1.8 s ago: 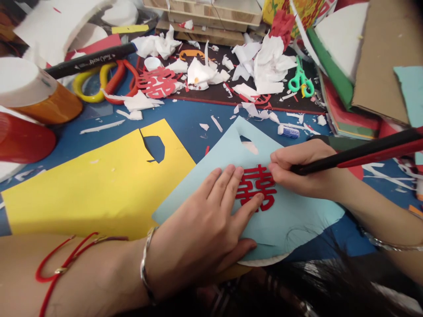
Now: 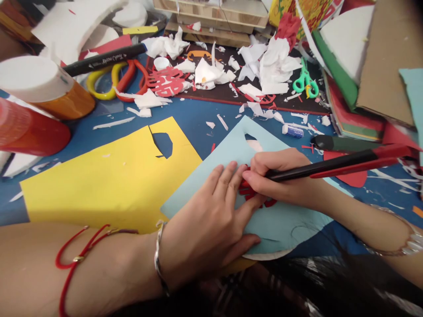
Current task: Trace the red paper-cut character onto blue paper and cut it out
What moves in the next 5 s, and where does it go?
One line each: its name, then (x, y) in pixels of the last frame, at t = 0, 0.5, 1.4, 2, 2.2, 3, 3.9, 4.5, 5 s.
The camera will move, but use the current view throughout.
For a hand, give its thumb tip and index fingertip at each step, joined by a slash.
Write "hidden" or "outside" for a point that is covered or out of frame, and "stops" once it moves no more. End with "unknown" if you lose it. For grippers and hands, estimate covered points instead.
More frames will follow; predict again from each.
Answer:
black and red pen: (334, 166) (340, 158) (342, 142) (350, 169) (349, 181) (346, 182) (352, 172) (350, 178) (349, 180)
left hand: (260, 239)/(262, 188) (259, 240)/(263, 190) (262, 242)/(266, 193) (261, 247)/(267, 201) (259, 245)/(268, 199) (260, 240)/(262, 199) (259, 239)/(264, 201) stops
right hand: (245, 177)/(267, 191) (258, 170)/(284, 181) (263, 161)/(286, 173) (260, 182)/(289, 193) (256, 191)/(286, 202) (254, 196)/(282, 206) (270, 188)/(308, 195) (266, 188)/(304, 199) (270, 191)/(308, 199)

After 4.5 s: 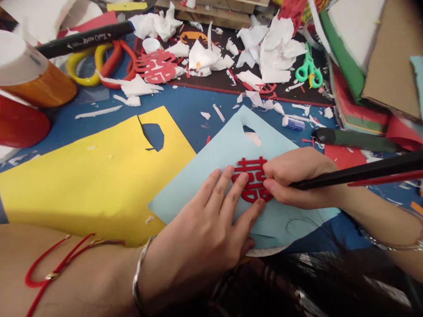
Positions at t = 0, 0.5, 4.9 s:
black and red pen: (354, 173) (354, 175) (361, 122)
right hand: (263, 184)/(303, 195) (267, 187)/(307, 195) (290, 139)/(315, 154)

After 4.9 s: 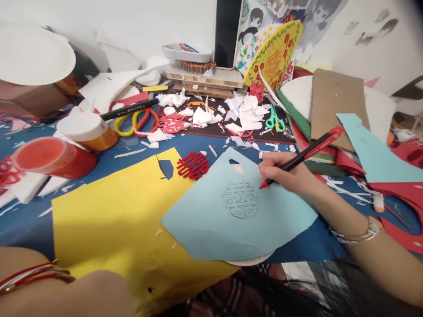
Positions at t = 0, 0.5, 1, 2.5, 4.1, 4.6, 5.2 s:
light blue paper sheet: (238, 210) (238, 210) (238, 210) (229, 140) (204, 86) (193, 98) (196, 109)
black and red pen: (301, 158) (274, 135) (273, 148) stops
green scissors: (274, 120) (274, 120) (274, 120) (309, 90) (252, 137) (240, 149) (248, 147)
right hand: (258, 169)/(276, 179) (270, 150)/(283, 154) (296, 127)/(291, 128) (311, 92)/(301, 101) (238, 147)/(230, 158) (230, 158)/(221, 168) (239, 150)/(221, 170)

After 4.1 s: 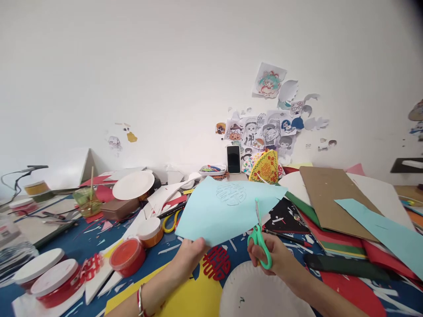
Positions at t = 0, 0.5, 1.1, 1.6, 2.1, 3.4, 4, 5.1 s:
light blue paper sheet: (227, 208) (221, 210) (222, 214) (225, 214) (227, 215) (223, 220) hidden (221, 219)
green scissors: (259, 236) (253, 245) (256, 245) (257, 243) (258, 237) (255, 241) (255, 241) (252, 247)
left hand: (204, 233)/(219, 218) (217, 231)/(213, 256) (215, 237)/(209, 258) (219, 242)/(208, 260) (215, 241)/(203, 260) (205, 244)/(198, 257) unknown
right hand: (250, 244)/(250, 253) (247, 254)/(244, 264) (250, 248)/(244, 266) (252, 246)/(249, 267) (253, 247)/(251, 264) (249, 247)/(251, 267) (248, 249)/(249, 263) (249, 257)/(250, 273)

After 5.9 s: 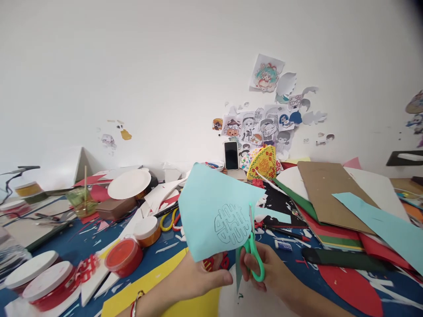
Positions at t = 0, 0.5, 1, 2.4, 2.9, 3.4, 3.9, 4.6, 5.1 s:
light blue paper sheet: (217, 211) (220, 212) (222, 212) (226, 220) (227, 222) (233, 221) (233, 223) (238, 228) (242, 233)
green scissors: (252, 246) (245, 252) stops
right hand: (244, 255)/(244, 268) (239, 266)/(239, 278) (240, 266)/(241, 277) (241, 268)/(244, 281) (240, 267)/(246, 282) (239, 267)/(249, 283) (239, 264)/(246, 280) (240, 265)/(245, 280) (241, 268)/(246, 283)

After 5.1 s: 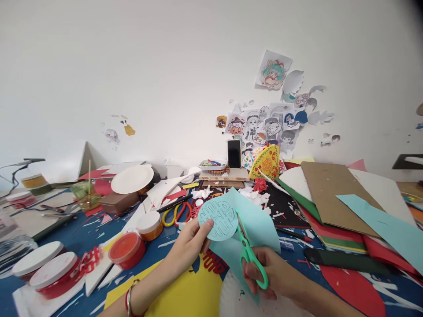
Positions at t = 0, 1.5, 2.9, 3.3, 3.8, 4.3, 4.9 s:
light blue paper sheet: (246, 231) (257, 235) (227, 257) stops
green scissors: (247, 249) (250, 251) (248, 247) (249, 244) (249, 244) (250, 244) (284, 202)
left hand: (215, 221)/(210, 239) (224, 231)/(215, 250) (221, 228)/(212, 245) (225, 231)/(212, 250) (220, 224)/(209, 243) (221, 226)/(211, 243) (223, 230)/(215, 239)
right hand: (244, 265)/(248, 280) (245, 264)/(244, 279) (244, 261)/(245, 279) (244, 255)/(247, 277) (243, 256)/(248, 275) (249, 251)/(237, 264) (273, 213)/(275, 205)

